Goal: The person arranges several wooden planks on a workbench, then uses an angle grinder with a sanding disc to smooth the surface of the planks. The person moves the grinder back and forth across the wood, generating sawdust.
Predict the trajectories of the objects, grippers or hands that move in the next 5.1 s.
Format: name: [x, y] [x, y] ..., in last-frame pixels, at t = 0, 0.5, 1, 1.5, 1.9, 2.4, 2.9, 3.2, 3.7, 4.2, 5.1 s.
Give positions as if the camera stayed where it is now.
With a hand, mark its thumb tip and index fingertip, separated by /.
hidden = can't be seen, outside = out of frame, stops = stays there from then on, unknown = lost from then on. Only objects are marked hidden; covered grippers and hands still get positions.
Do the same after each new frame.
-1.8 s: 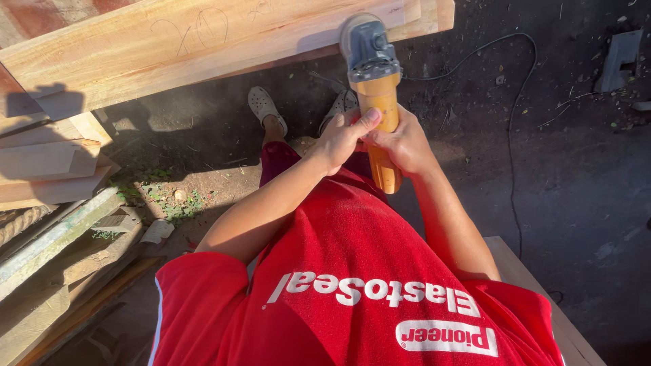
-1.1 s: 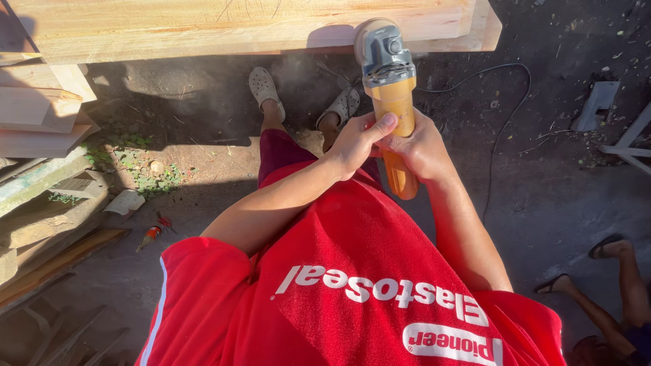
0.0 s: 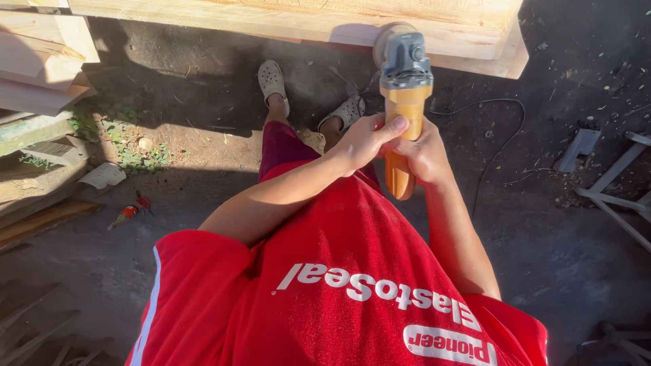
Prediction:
yellow and gray angle grinder: [405, 107] [375, 100] [464, 107] [476, 116] [545, 127] [506, 126] [426, 136] [325, 137] [283, 137] [263, 125] [474, 140]
left hand: [401, 117]/[411, 121] [372, 112]/[387, 115] [465, 116]/[463, 125] [475, 126]/[472, 132] [543, 131]/[531, 139] [504, 133]/[497, 138] [424, 147]/[432, 146] [325, 145]/[346, 139] [284, 143]/[311, 133] [253, 138]/[285, 134] [481, 148]/[468, 149]
right hand: [388, 137]/[387, 119] [361, 134]/[363, 111] [447, 134]/[443, 118] [463, 146]/[464, 125] [537, 152]/[532, 133] [496, 152]/[492, 132] [414, 171]/[411, 147] [316, 172]/[312, 148] [277, 176]/[274, 151] [257, 161]/[259, 136] [458, 165]/[457, 141]

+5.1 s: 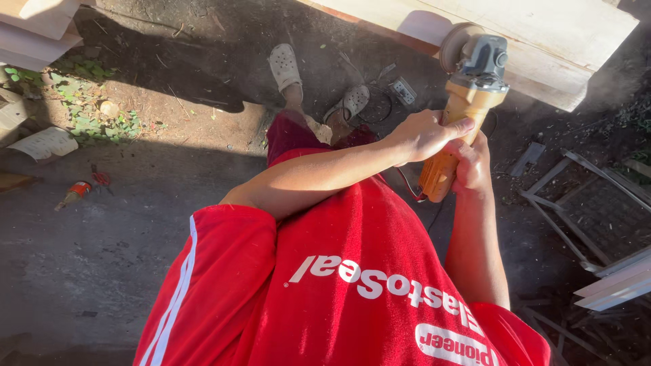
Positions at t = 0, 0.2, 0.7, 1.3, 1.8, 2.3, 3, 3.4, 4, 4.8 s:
yellow and gray angle grinder: [463, 114] [414, 96] [391, 85] [489, 95] [446, 93] [500, 100] [494, 93] [433, 71] [430, 73] [393, 63]
left hand: [471, 121]/[453, 125] [417, 111]/[413, 116] [385, 94]/[392, 98] [494, 103]/[479, 115] [445, 103]/[441, 109] [505, 106]/[487, 116] [499, 94]/[481, 110] [432, 80]/[426, 94] [434, 80]/[425, 90] [391, 69]/[395, 80]
right hand: [448, 137]/[445, 115] [403, 132]/[399, 104] [377, 118]/[379, 90] [476, 121]/[470, 104] [436, 125]/[435, 102] [486, 117]/[480, 100] [478, 108]/[473, 96] [422, 104]/[423, 83] [418, 103]/[418, 79] [385, 96]/[388, 74]

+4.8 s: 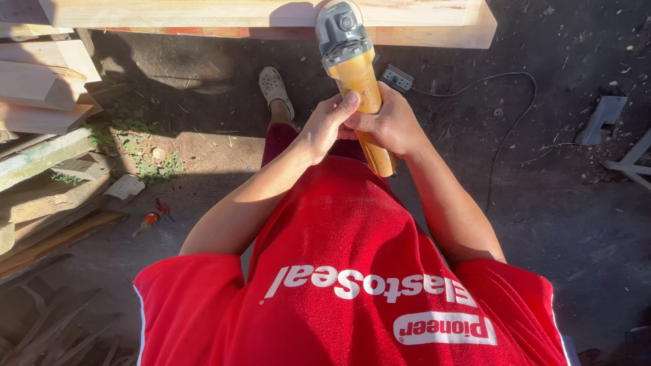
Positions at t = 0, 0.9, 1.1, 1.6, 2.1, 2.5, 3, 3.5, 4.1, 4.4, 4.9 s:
yellow and gray angle grinder: [358, 85] [300, 96] [270, 100] [325, 102] [287, 87] [407, 98] [359, 78] [470, 92] [431, 83] [510, 94] [409, 79]
left hand: [350, 95]/[370, 99] [294, 106]/[317, 114] [267, 104]/[297, 106] [324, 105]/[334, 105] [281, 95]/[304, 101] [409, 100]/[414, 113] [360, 86]/[370, 98] [471, 100]/[453, 99] [327, 2]/outside [329, 13]/outside outside
right hand: [353, 119]/[358, 96] [294, 131]/[291, 112] [267, 128]/[269, 109] [311, 127]/[313, 105] [280, 120]/[285, 100] [397, 124]/[394, 105] [352, 110]/[354, 92] [455, 114]/[449, 100] [417, 106]/[420, 90] [497, 102]/[490, 98] [399, 103]/[401, 93]

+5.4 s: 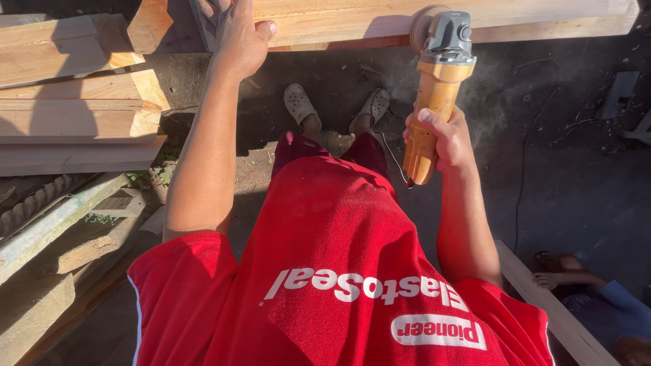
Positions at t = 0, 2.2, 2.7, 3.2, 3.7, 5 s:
yellow and gray angle grinder: [437, 94] [311, 108] [410, 103] [299, 106] [427, 112] [526, 120]
right hand: [418, 113]/[413, 105] [302, 132]/[309, 118] [393, 125]/[391, 115] [293, 136]/[302, 117] [414, 132]/[414, 122] [510, 137]/[506, 130]

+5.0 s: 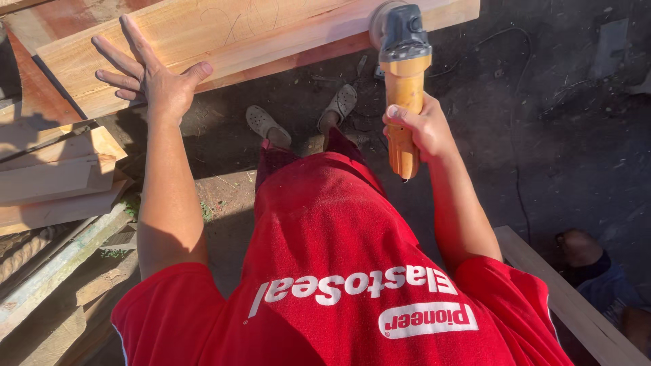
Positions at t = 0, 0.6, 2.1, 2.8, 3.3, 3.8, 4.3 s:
yellow and gray angle grinder: [404, 86] [456, 65] [443, 70] [383, 51] [427, 35] [450, 37] [353, 64]
left hand: [205, 75]/[122, 20] [201, 71]/[122, 19] [209, 75]/[125, 17] [225, 66]/[143, 1] [223, 62]/[147, 3] [219, 61]/[128, 1] [211, 74]/[146, 27]
right hand: [390, 108]/[392, 101] [444, 85]/[440, 76] [431, 95]/[430, 86] [372, 75]/[376, 65] [419, 52]/[415, 50] [438, 53]/[432, 54] [349, 83]/[351, 79]

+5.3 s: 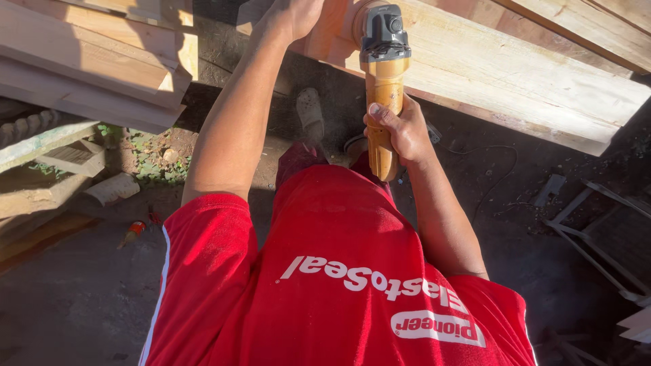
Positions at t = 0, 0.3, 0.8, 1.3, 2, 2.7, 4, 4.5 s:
yellow and gray angle grinder: [384, 89] [422, 101] [444, 122] [460, 103] [400, 83] [436, 103] [388, 87] [464, 109]
left hand: outside [313, 40]/outside [317, 47]/outside [312, 68]/outside [309, 57]/outside [285, 113]/[281, 92] unknown
right hand: [374, 112]/[374, 108] [415, 106]/[411, 110] [439, 116]/[428, 111] [457, 106]/[447, 99] [391, 101]/[390, 98] [425, 117]/[422, 114] [379, 99]/[378, 92] [450, 119]/[441, 116]

